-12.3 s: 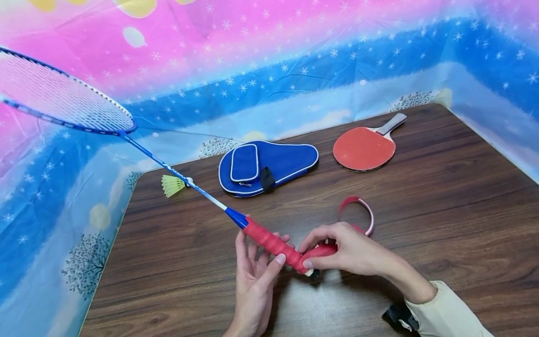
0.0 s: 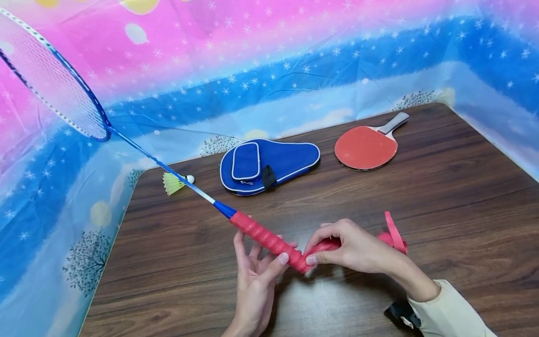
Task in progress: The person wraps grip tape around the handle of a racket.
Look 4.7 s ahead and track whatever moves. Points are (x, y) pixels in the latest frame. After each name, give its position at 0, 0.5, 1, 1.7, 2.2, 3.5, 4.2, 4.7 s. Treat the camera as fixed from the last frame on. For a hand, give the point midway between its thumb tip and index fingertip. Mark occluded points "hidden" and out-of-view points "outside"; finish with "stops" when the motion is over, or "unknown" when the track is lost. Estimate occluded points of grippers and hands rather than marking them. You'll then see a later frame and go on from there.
blue and white badminton racket: (152, 158) (158, 163) (144, 168) (137, 158) (139, 153) (150, 159) (142, 143) (152, 139)
left hand: (261, 233) (266, 235) (266, 236) (264, 232) (266, 233) (272, 240) stops

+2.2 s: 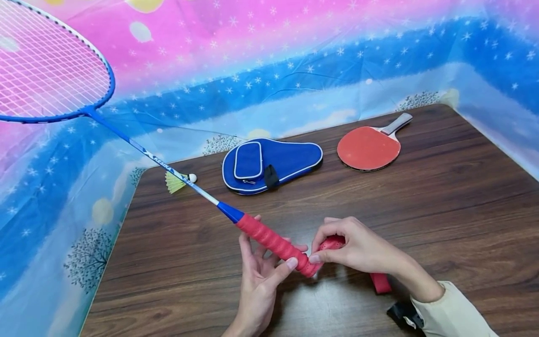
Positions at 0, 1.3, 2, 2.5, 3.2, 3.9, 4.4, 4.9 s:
blue and white badminton racket: (142, 150) (154, 156) (146, 141) (156, 136) (144, 149) (151, 145) (145, 148) (150, 151)
left hand: (269, 232) (275, 239) (273, 235) (272, 237) (276, 237) (278, 235) (276, 234) (278, 239)

